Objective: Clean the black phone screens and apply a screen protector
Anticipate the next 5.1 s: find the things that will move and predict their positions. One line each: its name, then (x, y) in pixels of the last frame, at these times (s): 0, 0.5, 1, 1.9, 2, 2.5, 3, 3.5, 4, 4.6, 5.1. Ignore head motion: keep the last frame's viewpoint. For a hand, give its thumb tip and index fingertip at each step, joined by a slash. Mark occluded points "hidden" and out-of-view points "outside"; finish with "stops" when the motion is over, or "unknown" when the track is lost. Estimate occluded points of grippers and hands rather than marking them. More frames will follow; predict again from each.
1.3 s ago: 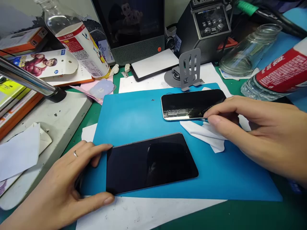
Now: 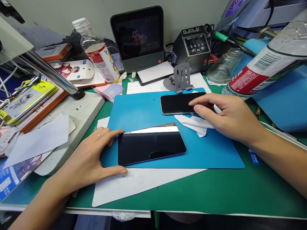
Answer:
black smartphone with dark edges: (151, 145) (150, 144) (152, 143) (148, 141) (147, 142) (147, 141) (144, 140) stops
clear black-rimmed screen protector: (151, 145) (150, 144) (152, 143) (148, 141) (147, 142) (147, 141) (146, 141) (146, 141) stops
left hand: (125, 164)/(124, 132) (140, 171)/(136, 127) (139, 156)/(142, 134) (134, 153)/(137, 139) (135, 153)/(137, 139) (138, 154)/(134, 142) (138, 153)/(133, 143) (138, 153)/(132, 144) stops
right hand: (195, 106)/(189, 105) (194, 99)/(188, 100) (176, 112)/(174, 115) (171, 122)/(166, 116) (170, 123)/(165, 116) (169, 117)/(165, 118) (166, 112)/(163, 116) (163, 112)/(163, 117) (162, 111)/(164, 116) stops

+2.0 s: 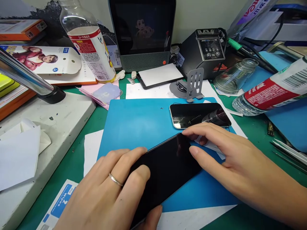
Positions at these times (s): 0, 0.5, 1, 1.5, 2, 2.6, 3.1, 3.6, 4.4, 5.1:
left hand: (143, 191)/(148, 172) (150, 194)/(145, 179) (149, 192)/(143, 180) (150, 193)/(141, 182) (149, 193)/(140, 181) (149, 192)/(141, 182) (149, 191)/(141, 184) (148, 193)/(140, 186) (150, 194)/(145, 180) (150, 193)/(143, 183)
right hand: (192, 146)/(182, 135) (189, 137)/(181, 137) (186, 132)/(177, 133) (182, 131)/(178, 134) (178, 128)/(177, 133) (175, 126)/(178, 133) (175, 126)/(177, 133) (174, 125)/(178, 133) (172, 125)/(179, 134) (171, 123)/(181, 134)

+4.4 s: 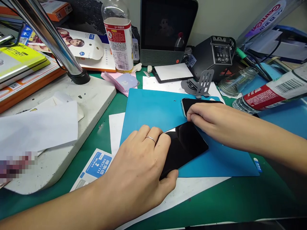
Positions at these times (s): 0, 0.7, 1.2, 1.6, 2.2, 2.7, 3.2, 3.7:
clear black-rimmed screen protector: (179, 148) (180, 147) (180, 147) (181, 147) (182, 147) (183, 146) (184, 146) (185, 146)
left hand: (171, 163)/(167, 153) (171, 162)/(166, 155) (171, 162)/(167, 153) (172, 162)/(168, 150) (173, 163)/(168, 149) (173, 163)/(168, 151) (173, 163)/(168, 148) (176, 164)/(175, 138)
right hand: (188, 114)/(191, 123) (187, 113)/(193, 123) (188, 113)/(194, 123) (187, 112)/(193, 123) (188, 114)/(193, 122) (189, 114)/(193, 121) (193, 114)/(192, 116) (195, 113)/(191, 114)

